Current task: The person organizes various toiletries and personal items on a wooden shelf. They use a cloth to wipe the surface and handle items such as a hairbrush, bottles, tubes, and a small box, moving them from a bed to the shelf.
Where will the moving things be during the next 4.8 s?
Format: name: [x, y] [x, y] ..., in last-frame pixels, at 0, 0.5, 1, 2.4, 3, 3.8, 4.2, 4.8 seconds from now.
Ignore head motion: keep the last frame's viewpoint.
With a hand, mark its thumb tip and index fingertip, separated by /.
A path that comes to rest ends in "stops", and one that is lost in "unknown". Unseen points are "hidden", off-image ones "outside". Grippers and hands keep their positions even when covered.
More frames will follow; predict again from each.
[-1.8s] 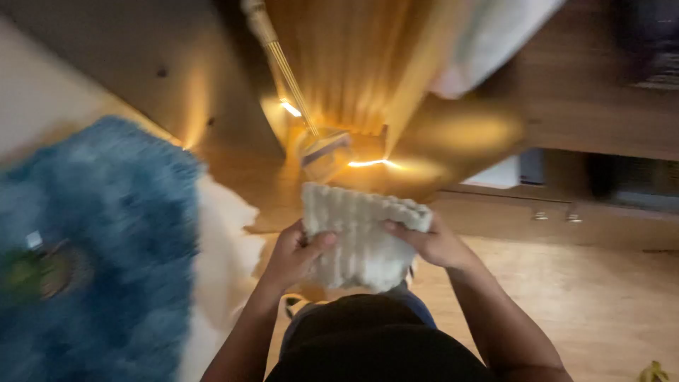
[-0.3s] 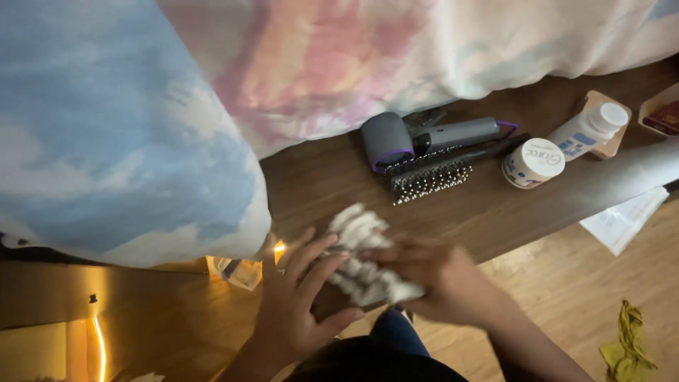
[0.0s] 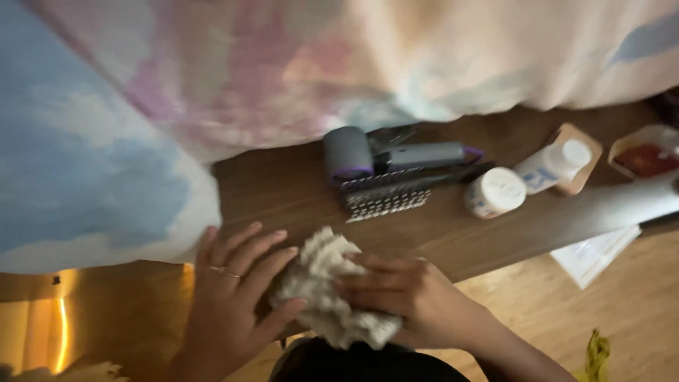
white ribbed cloth: [329, 289] [426, 248] [430, 239] [402, 259] [422, 264] [389, 228] [361, 304] [376, 260]
black vented hairbrush: [403, 191] [403, 191] [403, 191] [321, 246] [316, 245] [290, 203] [294, 217] [291, 220]
left hand: [302, 301]/[289, 253] [428, 253]/[415, 217] [412, 237]/[396, 207] [311, 280]/[281, 242] [288, 272]/[309, 234] [302, 268]/[270, 217] [295, 287]/[264, 239] [305, 290]/[272, 254]
right hand: [371, 325]/[353, 298] [455, 294]/[436, 265] [455, 276]/[447, 248] [439, 283]/[422, 264] [430, 291]/[435, 262] [417, 271]/[397, 232] [391, 336]/[378, 304] [428, 228]/[419, 179]

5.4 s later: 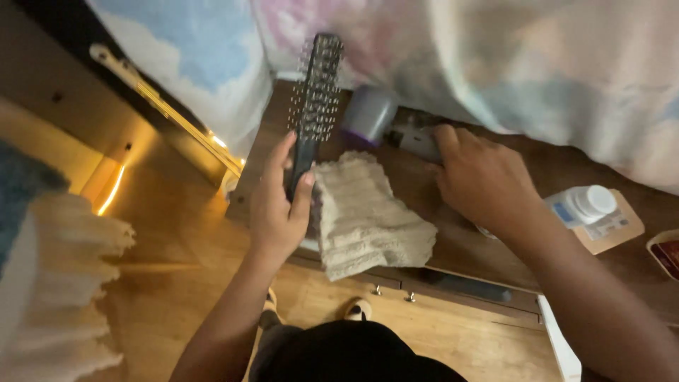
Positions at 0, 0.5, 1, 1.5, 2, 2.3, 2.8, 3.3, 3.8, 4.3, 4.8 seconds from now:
black vented hairbrush: [313, 109] [307, 101] [175, 266] outside outside outside outside outside outside stops
gray and purple hair dryer: [401, 129] [393, 148] [221, 253] [55, 161] outside outside outside outside outside outside outside
left hand: [309, 173]/[290, 136] [302, 177]/[282, 136] [174, 280]/[183, 256] outside outside outside outside outside outside outside outside
right hand: [434, 168]/[448, 141] [406, 219]/[438, 173] [222, 313]/[232, 249] [44, 188]/[60, 168] outside outside outside outside outside outside outside

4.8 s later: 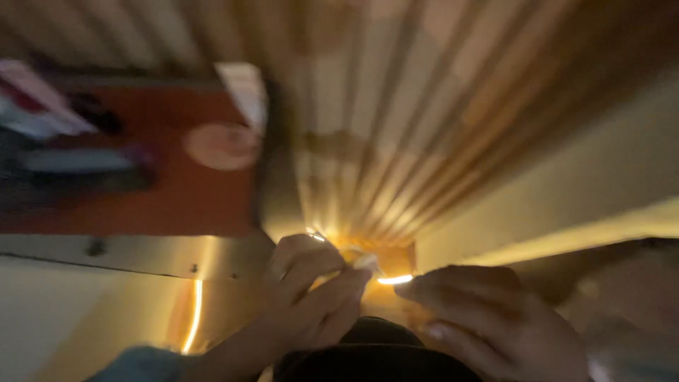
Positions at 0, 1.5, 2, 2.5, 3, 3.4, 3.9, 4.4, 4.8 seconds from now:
left hand: [354, 286]/[362, 279] outside outside outside outside outside outside outside outside
right hand: [427, 335]/[406, 289] outside outside outside outside outside outside outside outside

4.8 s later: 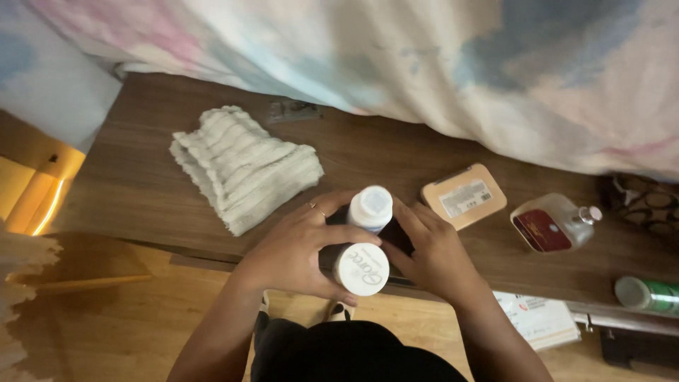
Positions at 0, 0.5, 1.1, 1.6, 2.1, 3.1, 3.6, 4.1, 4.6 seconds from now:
round white cream jar: [362, 268] [313, 318] outside outside outside outside outside outside outside
white powder bottle: [369, 211] [314, 242] outside outside outside outside outside outside outside
left hand: [354, 310]/[378, 245] [304, 364]/[313, 287] outside outside outside outside outside outside outside
right hand: [379, 249]/[384, 190] [361, 272]/[367, 232] outside outside outside outside outside outside outside

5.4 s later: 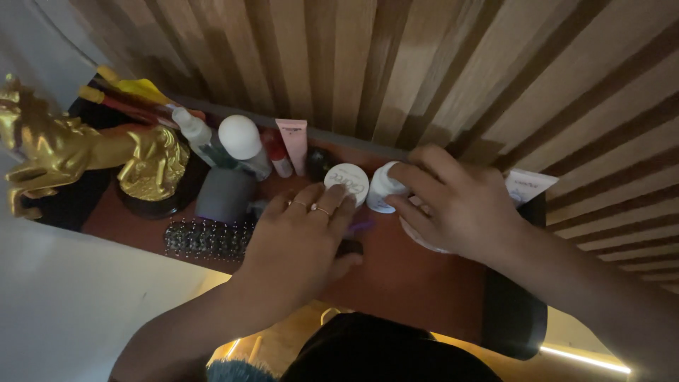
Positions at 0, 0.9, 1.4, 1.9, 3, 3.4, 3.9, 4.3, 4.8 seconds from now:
left hand: [353, 263]/[350, 196] [354, 271]/[360, 212] [449, 377]/[470, 340] outside outside outside outside outside outside
right hand: [391, 204]/[398, 174] [391, 198]/[394, 160] outside outside outside outside outside outside outside

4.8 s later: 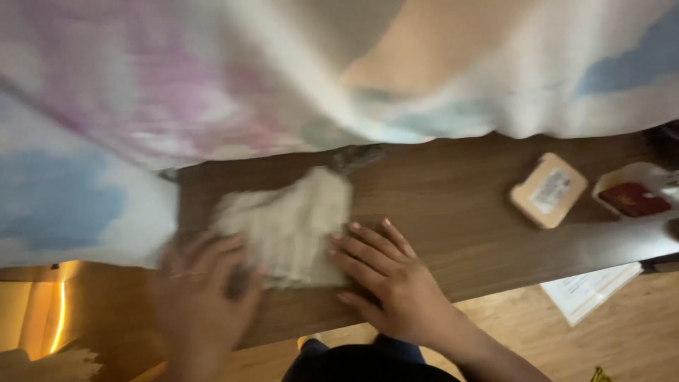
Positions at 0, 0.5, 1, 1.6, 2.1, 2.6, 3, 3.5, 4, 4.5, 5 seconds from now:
white ribbed cloth: [289, 228] [262, 242] stops
peach rectangular makeup compact: [548, 190] [548, 190] [531, 195] [516, 235] [503, 236] [501, 236] [512, 230] [505, 248] outside outside outside
glass perfume bottle with red label: [634, 192] [634, 192] [582, 215] [533, 279] [519, 269] [519, 271] [529, 265] [534, 273] outside outside outside
small clear plastic packet: [358, 157] [358, 157] [358, 157] [358, 157] [351, 161] [412, 200] [376, 266] outside outside hidden hidden
left hand: [260, 265]/[243, 244] [563, 241]/[540, 190] [541, 228]/[509, 183] [510, 239]/[482, 230] [410, 196]/[353, 159] [445, 237]/[409, 205] [478, 267]/[448, 235] [484, 309]/[483, 297] outside outside outside
right hand: [344, 295]/[334, 250] [672, 236]/outside [574, 233]/[584, 188] [542, 299]/[526, 261] [520, 298]/[510, 254] [519, 297]/[510, 252] [531, 291]/[514, 247] [540, 307]/[520, 247] outside outside outside

